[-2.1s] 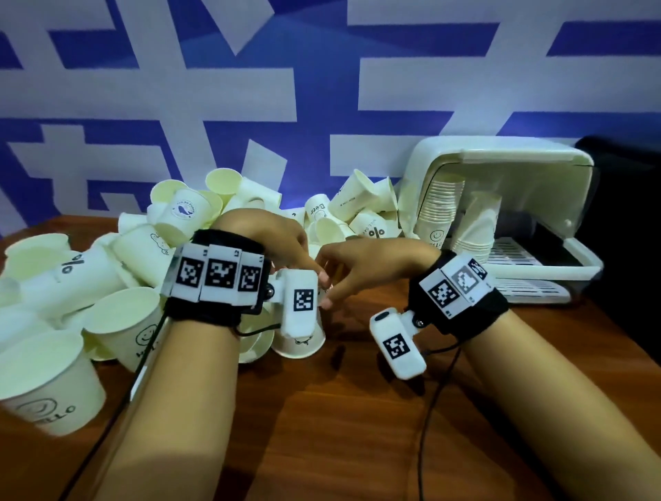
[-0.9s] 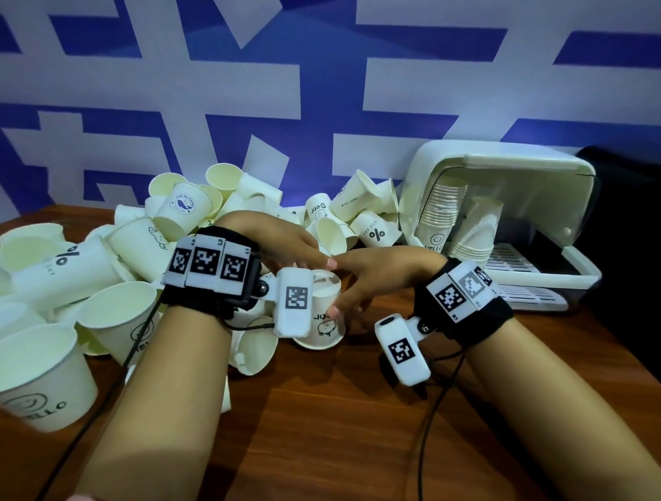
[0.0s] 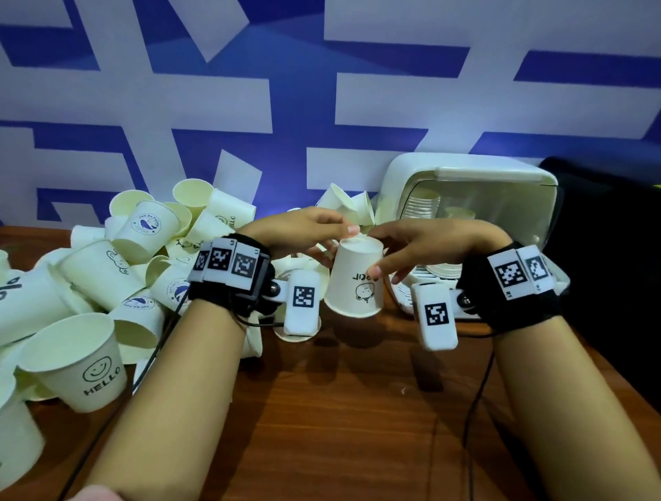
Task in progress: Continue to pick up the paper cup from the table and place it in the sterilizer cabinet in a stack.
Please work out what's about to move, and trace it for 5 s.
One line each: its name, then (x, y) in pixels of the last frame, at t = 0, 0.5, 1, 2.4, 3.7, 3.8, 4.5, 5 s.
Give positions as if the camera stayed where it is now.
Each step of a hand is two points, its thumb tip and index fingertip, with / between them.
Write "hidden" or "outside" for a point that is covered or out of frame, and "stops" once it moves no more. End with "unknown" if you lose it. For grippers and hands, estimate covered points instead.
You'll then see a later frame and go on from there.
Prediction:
white Bear paper cup: (355, 276) (427, 227) (484, 200) (473, 211) (467, 232) (466, 230) (464, 238) (462, 238)
left hand: (360, 229)/(357, 244) (424, 192)/(424, 195) (472, 219)/(479, 178) (468, 231)/(461, 188) (468, 241)/(459, 205) (467, 242)/(456, 207) (469, 226)/(462, 216) (475, 228)/(465, 218)
right hand: (369, 272)/(358, 259) (438, 228)/(424, 209) (487, 227)/(487, 183) (479, 226)/(479, 198) (469, 225)/(461, 232) (468, 225)/(459, 231) (470, 225)/(460, 231) (475, 230)/(469, 241)

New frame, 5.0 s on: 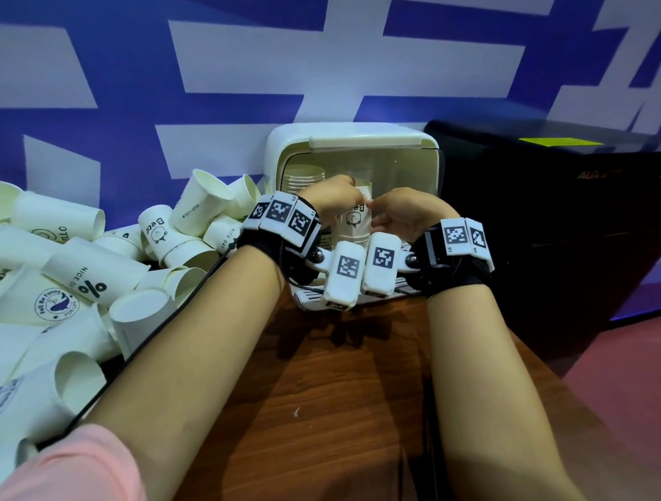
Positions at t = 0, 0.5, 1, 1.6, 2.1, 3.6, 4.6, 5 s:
white paper cup with animal drawing: hidden hidden (185, 346) (185, 346) (183, 344) (378, 170) (371, 177) (366, 178)
left hand: (363, 203)/(356, 193) (362, 200)/(354, 182) (288, 201)/(288, 214) (176, 281)/(146, 280) (181, 285)/(137, 295) (356, 182)/(358, 150) (357, 202)/(362, 164) (358, 207)/(359, 169)
right hand: (367, 204)/(364, 217) (365, 200)/(368, 218) (324, 185)/(327, 203) (186, 251)/(196, 254) (161, 329)/(171, 301) (376, 196)/(380, 148) (366, 177)/(376, 166) (365, 170)/(372, 159)

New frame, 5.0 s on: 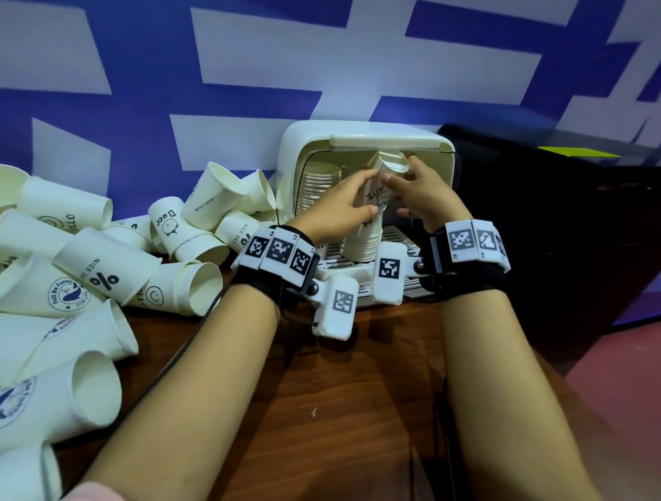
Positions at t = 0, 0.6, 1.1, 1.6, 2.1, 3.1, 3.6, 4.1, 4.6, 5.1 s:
white paper cup with animal drawing: (384, 179) (370, 190) (370, 201) (370, 210) stops
white paper cup with blue whale logo: (197, 289) (197, 289) (197, 289) hidden hidden hidden (289, 293) (297, 301) (261, 230) (312, 169)
left hand: (377, 208)/(378, 169) (373, 214)/(360, 181) (372, 225)/(356, 198) (321, 212)/(311, 230) (216, 239)/(184, 251) unknown
right hand: (383, 171)/(389, 160) (380, 194)/(389, 166) (384, 198)/(383, 171) (349, 173)/(345, 175) (222, 228)/(222, 232) unknown

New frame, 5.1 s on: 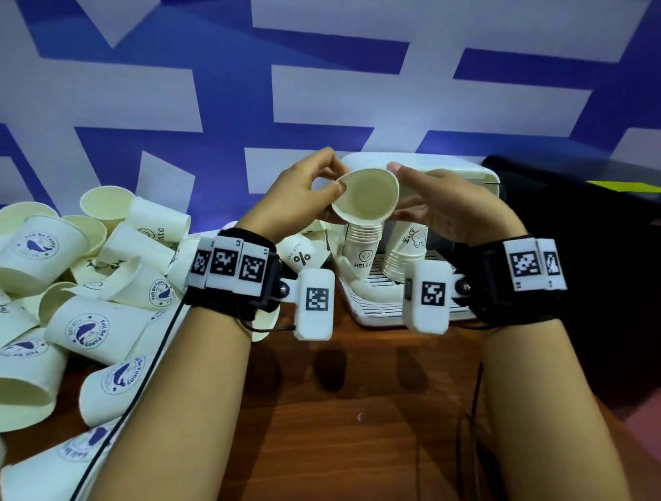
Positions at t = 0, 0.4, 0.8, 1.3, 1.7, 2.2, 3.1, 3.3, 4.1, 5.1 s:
white paper cup with blue whale logo: (366, 197) (409, 208) (437, 197) (454, 201) (444, 203) (442, 202) (443, 202) (429, 207) (419, 225) (417, 229)
left hand: (344, 181)/(345, 179) (383, 222)/(391, 190) (435, 214)/(437, 178) (446, 218)/(447, 188) (439, 225)/(437, 192) (447, 233)/(426, 196) (450, 229)/(411, 205) (435, 222)/(417, 208) (419, 222)/(420, 192) (276, 236)/(280, 236)
right hand: (387, 168)/(377, 190) (414, 195)/(404, 201) (427, 226)/(450, 170) (425, 206)/(483, 192) (427, 207)/(455, 196) (430, 202)/(442, 190) (428, 211)/(433, 200) (424, 212)/(438, 191) (421, 213)/(423, 225) (249, 261)/(244, 268)

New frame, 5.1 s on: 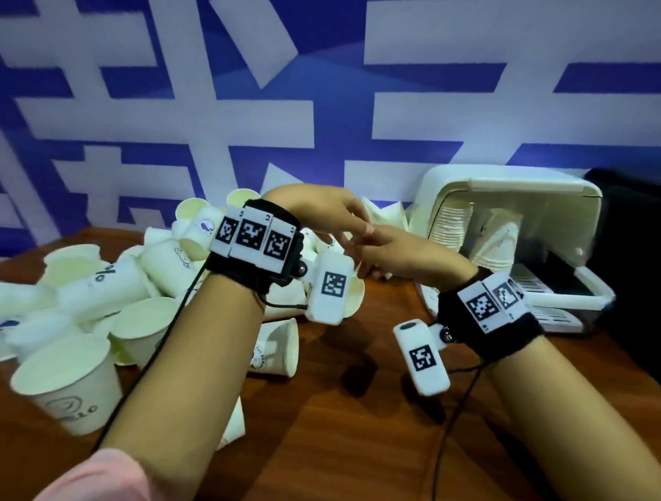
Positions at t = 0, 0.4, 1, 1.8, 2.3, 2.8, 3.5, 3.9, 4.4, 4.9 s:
white paper cup with blue whale logo: (229, 424) (229, 424) (175, 432) (214, 387) (449, 228) (531, 206) (532, 212) (534, 212) (532, 217) (538, 219)
left hand: (373, 229)/(374, 231) (358, 231)/(360, 238) (240, 290)/(234, 299) (256, 339)/(258, 343) (462, 245)/(441, 211) (521, 217)/(519, 185) (518, 217)/(515, 196) (520, 233)/(514, 201) (515, 236)/(511, 202) (513, 244)/(504, 213)
right hand: (349, 247)/(344, 253) (309, 294)/(307, 287) (191, 409)/(208, 354) (237, 375)/(258, 342) (460, 250)/(455, 208) (526, 230)/(535, 183) (527, 229)/(542, 191) (530, 230)/(555, 194) (529, 225)/(560, 204) (538, 215)/(552, 209)

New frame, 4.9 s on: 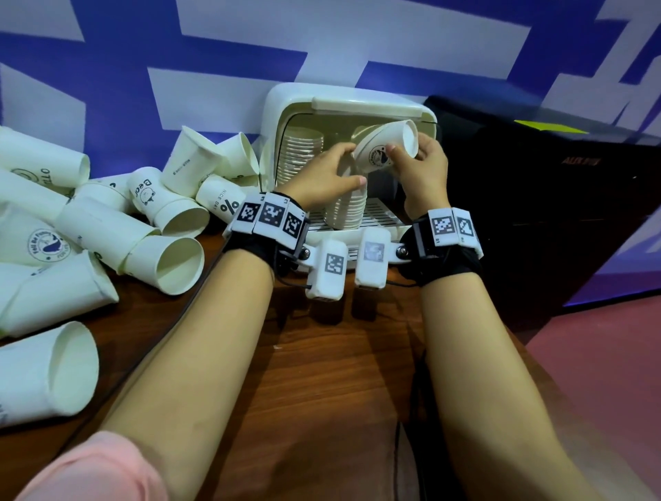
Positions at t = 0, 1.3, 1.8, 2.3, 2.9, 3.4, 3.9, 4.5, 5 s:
white paper cup with blue whale logo: (385, 147) (385, 145) (390, 143) (364, 156) (352, 162) (347, 166) stops
white paper cup: (167, 263) (167, 263) (167, 263) (167, 263) (167, 263) (167, 263) (167, 263) (181, 252) (210, 257)
left hand: (364, 177)/(354, 142) (385, 172)/(349, 134) (386, 170)/(359, 137) (374, 179)/(348, 170) (359, 168)/(327, 150) (342, 162)/(333, 125) (210, 193)/(192, 208) (190, 229)/(171, 237) (179, 231)/(179, 241)
right hand: (385, 142)/(398, 137) (387, 138)/(386, 141) (395, 136)/(404, 127) (376, 158)/(374, 144) (357, 172)/(370, 142) (359, 153)/(360, 147) (228, 174)/(232, 184) (190, 233)/(194, 254) (202, 218)/(201, 246)

